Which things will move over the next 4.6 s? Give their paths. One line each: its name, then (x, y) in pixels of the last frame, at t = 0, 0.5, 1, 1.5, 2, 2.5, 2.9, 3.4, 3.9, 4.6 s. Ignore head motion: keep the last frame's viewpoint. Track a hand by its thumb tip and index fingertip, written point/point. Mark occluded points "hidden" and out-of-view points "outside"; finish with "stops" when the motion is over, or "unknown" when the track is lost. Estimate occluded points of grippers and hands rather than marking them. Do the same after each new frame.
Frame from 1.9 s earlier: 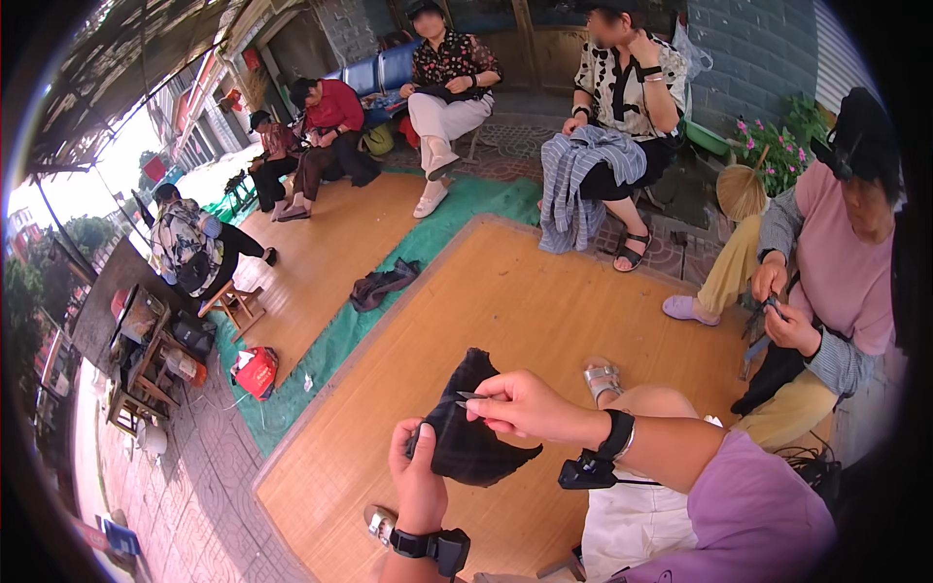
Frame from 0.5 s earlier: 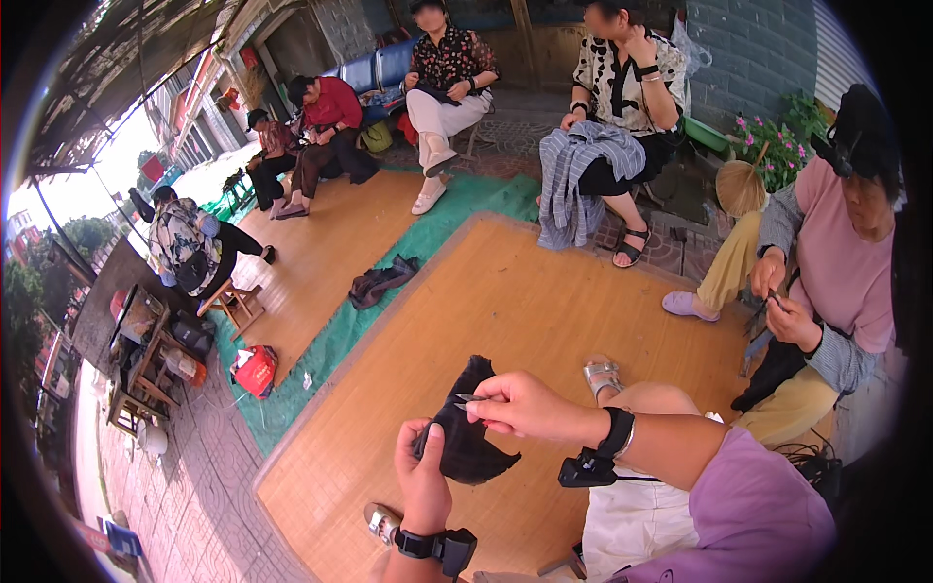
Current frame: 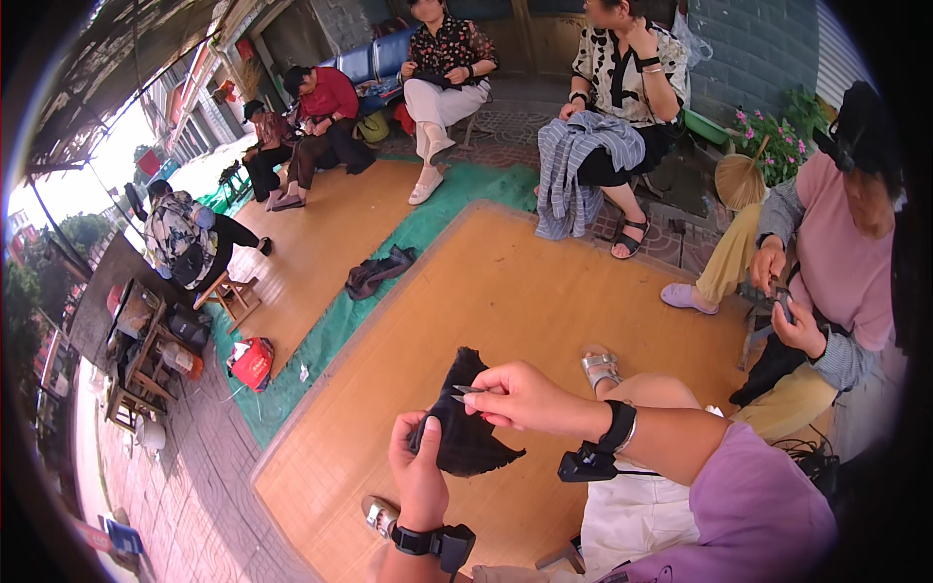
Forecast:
small thread snips: (469, 392) (476, 366) (473, 386) (463, 408) (483, 356) (466, 408) (469, 396) (478, 368) (463, 389) (492, 331)
left hand: (430, 418)/(434, 421) (422, 421)/(425, 424) (419, 424)/(421, 425) (433, 425)/(431, 426) (418, 426)/(417, 431) (433, 428)/(430, 430) (429, 427)/(429, 432) (427, 430)/(426, 437) (431, 427)/(428, 430) (421, 424)/(418, 431)
right hand: (468, 396)/(470, 413) (474, 378)/(480, 397) (469, 391)/(474, 408) (458, 413)/(467, 426) (479, 359)/(482, 378) (460, 413)/(468, 427) (469, 404)/(476, 418) (476, 369)/(478, 387) (462, 393)/(471, 412) (494, 332)/(495, 353)

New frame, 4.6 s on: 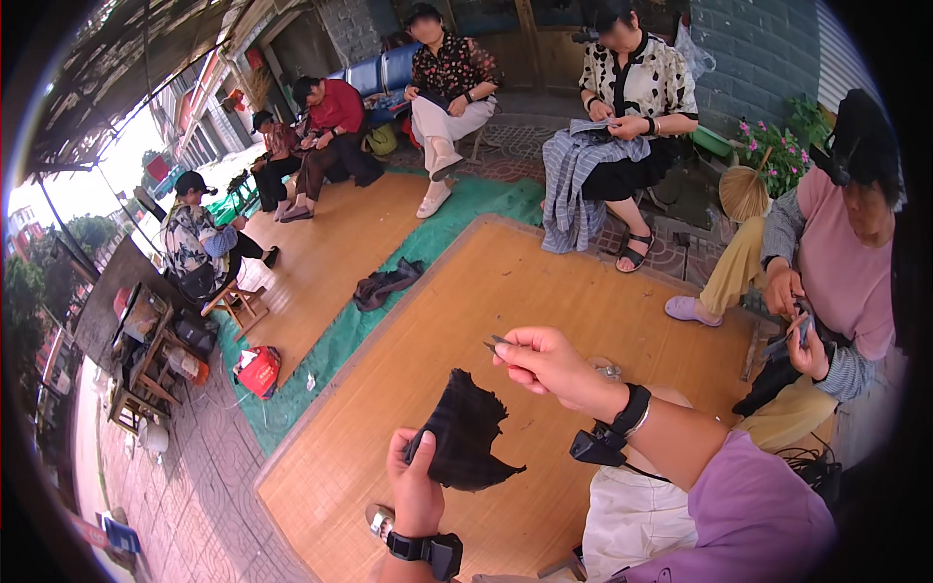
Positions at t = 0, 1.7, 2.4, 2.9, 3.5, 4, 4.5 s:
small thread snips: (499, 344) (490, 359) (491, 358) (479, 384) (474, 412) stops
right hand: (500, 345)/(501, 365) (490, 361)/(488, 379) (489, 362)/(490, 382) (477, 388)/(483, 405) (470, 420)/(481, 431) stops

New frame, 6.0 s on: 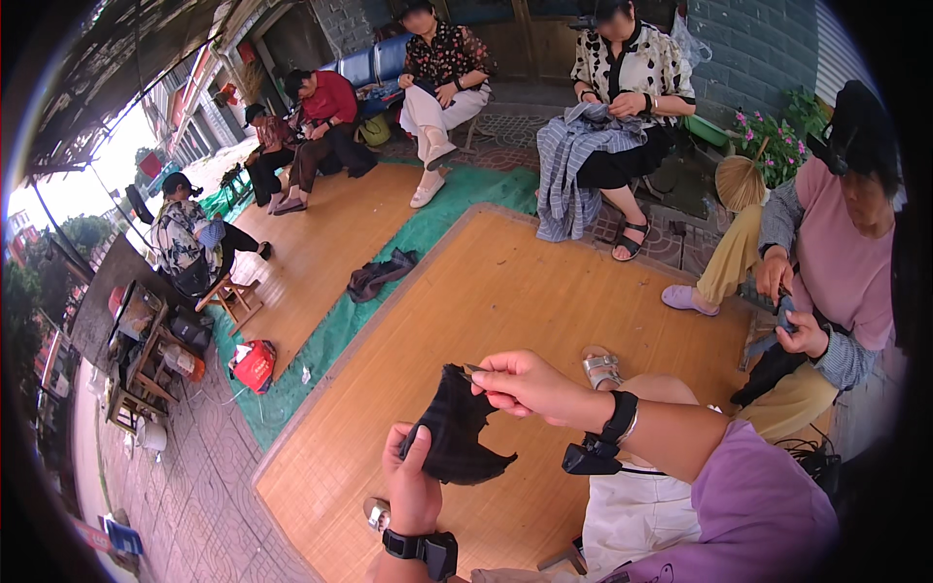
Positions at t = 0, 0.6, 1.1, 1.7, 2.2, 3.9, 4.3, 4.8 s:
dark plaid fabric scrap: (455, 430) (459, 443) (461, 439) (454, 431) (461, 434) (476, 444) (471, 437) (440, 436)
small thread snips: (475, 372) (462, 407) (465, 396) (469, 371) (480, 361) (484, 365) (488, 352) (475, 396)
left hand: (420, 428)/(423, 436) (425, 428)/(426, 435) (430, 425)/(429, 431) (418, 427)/(420, 430) (422, 427)/(424, 428) (467, 434)/(462, 428) (451, 431)/(450, 417) (422, 422)/(425, 410)
right hand: (476, 374)/(479, 393) (457, 412)/(464, 427) (463, 398)/(467, 416) (468, 386)/(475, 397) (473, 369)/(468, 370) (468, 381)/(473, 377) (474, 365)/(473, 363) (470, 403)/(472, 401)

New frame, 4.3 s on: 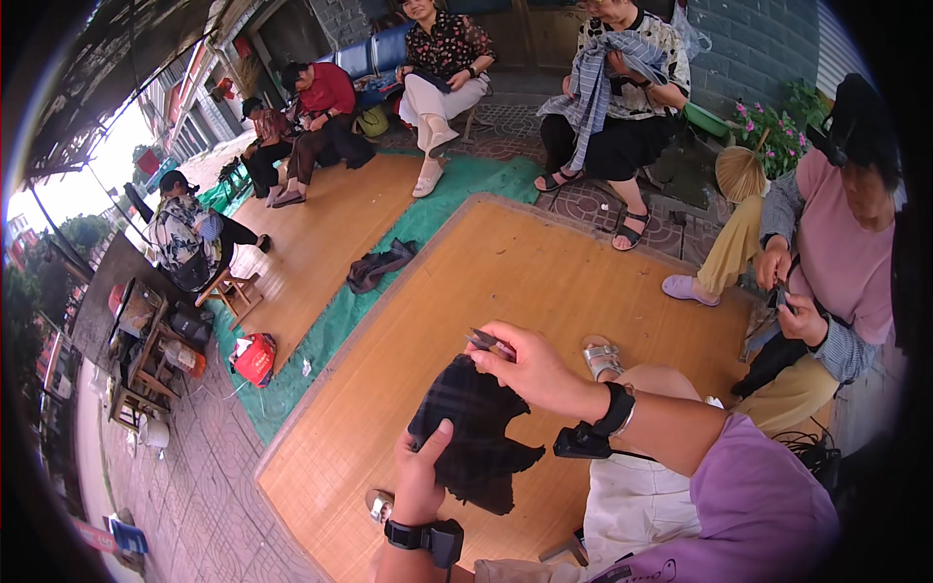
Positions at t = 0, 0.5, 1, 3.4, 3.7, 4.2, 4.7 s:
dark plaid fabric scrap: (472, 429) (441, 427) (446, 428) (450, 424) (442, 425) (443, 432) hidden
small thread snips: (488, 343) (475, 386) (474, 393) (472, 368) (472, 371) (469, 388) (468, 387)
left hand: (452, 423)/(451, 408) (422, 414)/(426, 401) (425, 416)/(429, 400) (428, 417)/(428, 395) (423, 418)/(427, 396) (425, 422)/(426, 402) unknown
right hand: (474, 355)/(474, 353) (471, 393)/(472, 392) (468, 400)/(474, 400) (474, 376)/(471, 388) (471, 377)/(467, 389) (464, 396)/(464, 406) (463, 397)/(464, 405)

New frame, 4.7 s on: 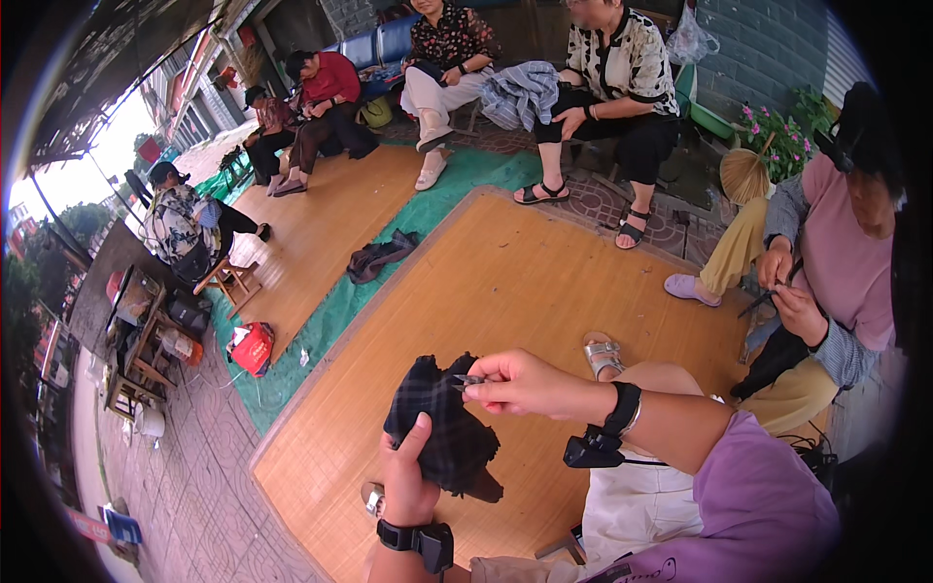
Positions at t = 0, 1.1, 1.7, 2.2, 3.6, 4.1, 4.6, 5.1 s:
small thread snips: (471, 380) (474, 374) (497, 331) (494, 352) (488, 356) (475, 387) (469, 372) (471, 369)
right hand: (466, 391)/(466, 399) (468, 385)/(468, 397) (489, 342)/(491, 349) (471, 376)/(484, 366) (478, 366)/(482, 375) (470, 399)/(474, 406) (466, 381)/(466, 395) (467, 379)/(466, 393)

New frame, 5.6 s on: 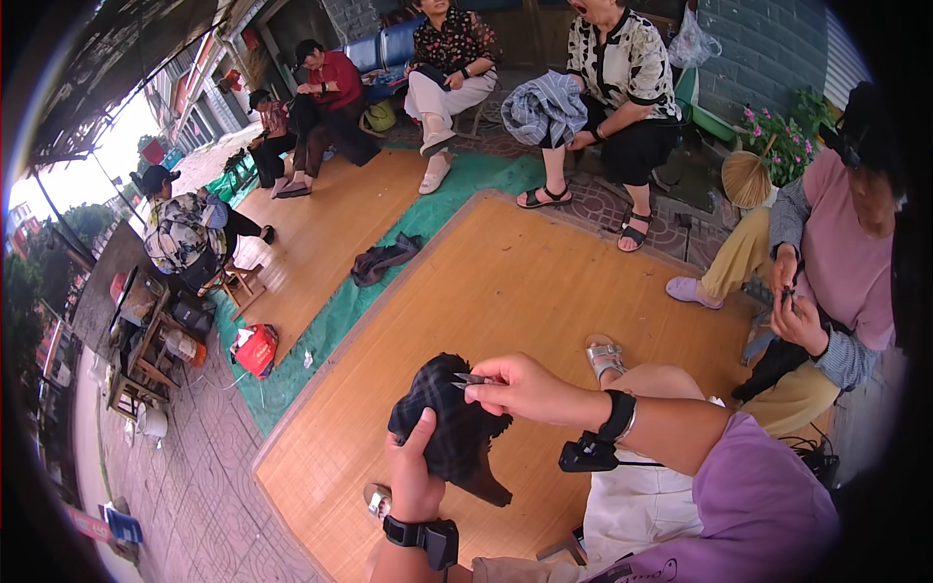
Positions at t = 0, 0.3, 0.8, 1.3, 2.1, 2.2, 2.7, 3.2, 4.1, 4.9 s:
small thread snips: (474, 380) (474, 382) (471, 375) (475, 377) (469, 395) (470, 390) (466, 383) (496, 327) (465, 396) (504, 318)
right hand: (470, 390)/(472, 403) (470, 394)/(471, 405) (470, 387)/(471, 399) (468, 387)/(471, 398) (465, 408)/(472, 416) (464, 403)/(470, 412) (466, 392)/(467, 405) (496, 335)/(495, 350) (461, 407)/(466, 418) (503, 328)/(502, 343)

